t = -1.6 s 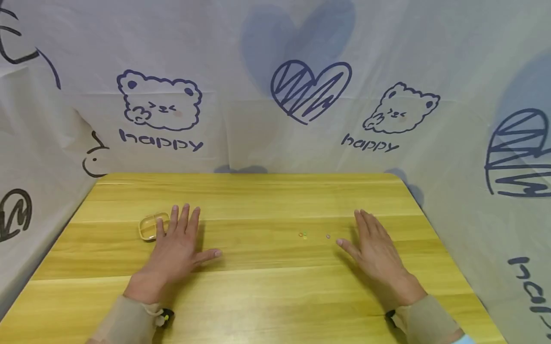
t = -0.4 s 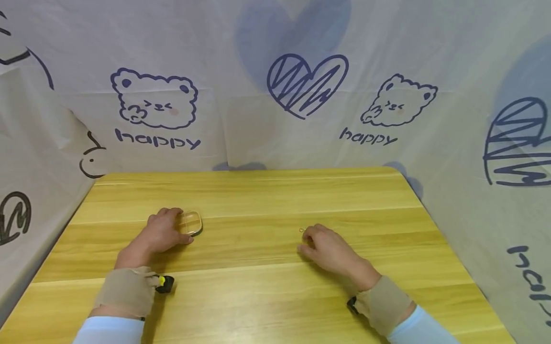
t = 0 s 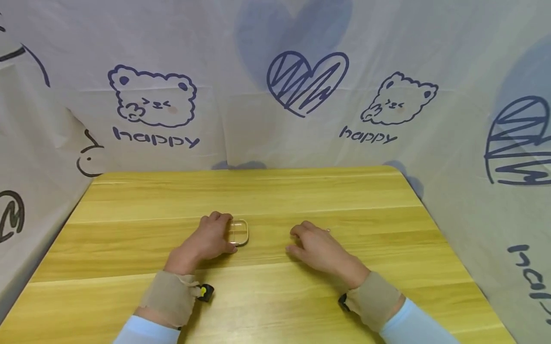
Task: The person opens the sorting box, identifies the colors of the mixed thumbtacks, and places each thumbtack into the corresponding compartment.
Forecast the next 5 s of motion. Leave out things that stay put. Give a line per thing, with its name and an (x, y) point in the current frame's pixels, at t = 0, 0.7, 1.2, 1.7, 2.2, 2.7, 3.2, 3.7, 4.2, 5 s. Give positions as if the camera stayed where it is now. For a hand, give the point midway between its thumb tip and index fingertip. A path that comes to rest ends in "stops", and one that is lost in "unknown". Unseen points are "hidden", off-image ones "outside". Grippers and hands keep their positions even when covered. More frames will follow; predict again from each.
yellow sorting box with clear lid: (235, 232) (263, 239) stops
left hand: (235, 229) (260, 234) (261, 236) (260, 240) stops
right hand: (287, 238) (264, 233) (267, 236) (264, 238) (263, 239) (264, 236) (266, 238) (268, 241) (270, 241) (273, 227)

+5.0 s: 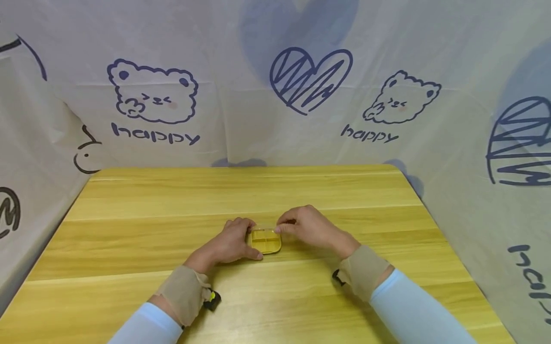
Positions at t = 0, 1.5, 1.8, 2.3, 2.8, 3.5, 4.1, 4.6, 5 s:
purple thumbtack: (329, 229) (329, 229) (329, 229) (329, 229) (328, 227) (329, 228) (319, 221) (309, 212) (307, 213)
right hand: (274, 226) (304, 202) (319, 207) (328, 218) (325, 223) (325, 225) (317, 217) (307, 211) (304, 211)

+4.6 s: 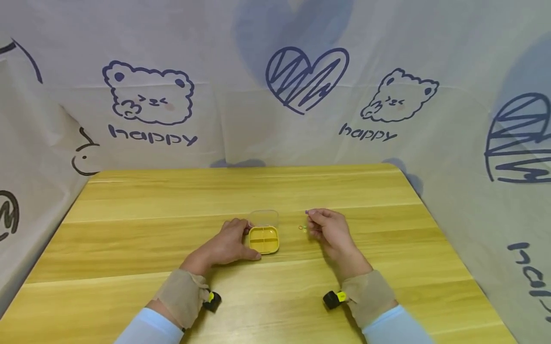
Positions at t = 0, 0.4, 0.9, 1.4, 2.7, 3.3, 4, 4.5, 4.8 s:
purple thumbtack: (307, 212) (305, 213) (309, 212) (309, 209) (299, 209) (274, 213) (259, 228) (258, 233) (257, 234)
right hand: (305, 211) (302, 211) (306, 211) (306, 210) (298, 210) (273, 212) (259, 224) stops

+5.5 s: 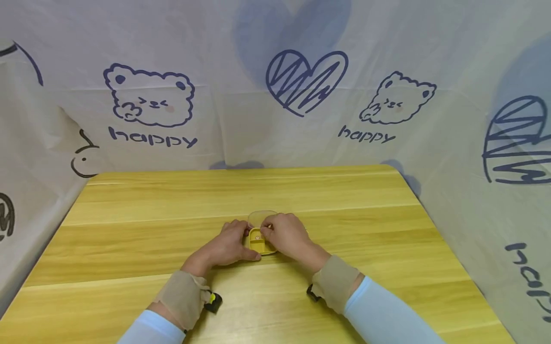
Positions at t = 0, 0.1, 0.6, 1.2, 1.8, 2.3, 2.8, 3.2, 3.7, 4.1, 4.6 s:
yellow thumbtack: hidden hidden (305, 227) (305, 229) (306, 227) (306, 217) (305, 215) (309, 214) (314, 212) (314, 212) (307, 212)
right hand: (260, 226) (268, 221) (303, 217) (303, 227) (303, 225) (304, 215) (304, 214) (306, 215) (310, 214) (311, 214) (306, 213)

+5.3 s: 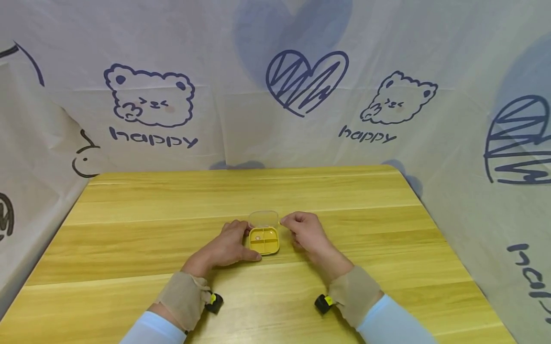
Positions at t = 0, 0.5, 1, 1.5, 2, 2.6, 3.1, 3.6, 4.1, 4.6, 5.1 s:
yellow thumbtack: (281, 222) (270, 231) (268, 234) stops
green thumbtack: (304, 232) (304, 232) (304, 232) (304, 232) (304, 232) (304, 231) (306, 229) (306, 215) (299, 214) (296, 216) (296, 218)
right hand: (280, 219) (269, 227) (267, 229) (291, 220) (306, 222) (300, 225) (303, 220) (303, 211) (298, 212) (295, 215) (295, 218)

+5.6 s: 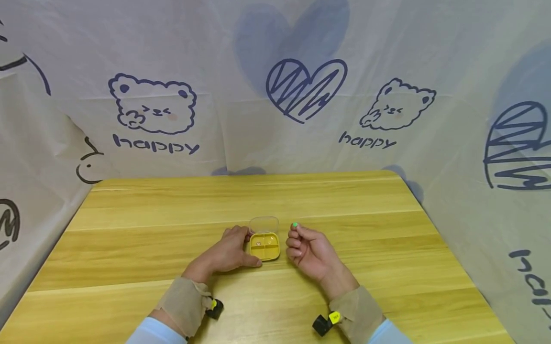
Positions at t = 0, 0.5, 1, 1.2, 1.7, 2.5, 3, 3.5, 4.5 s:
green thumbtack: (294, 225) (275, 232) (264, 241) (263, 245) (261, 251) stops
orange-red thumbtack: (301, 235) (301, 235) (301, 235) (301, 235) (301, 235) (301, 235) (301, 235) (301, 235) (301, 220)
right hand: (293, 223) (275, 231) (264, 236) (263, 242) (261, 245) (284, 229) (299, 229) (299, 231) (300, 217)

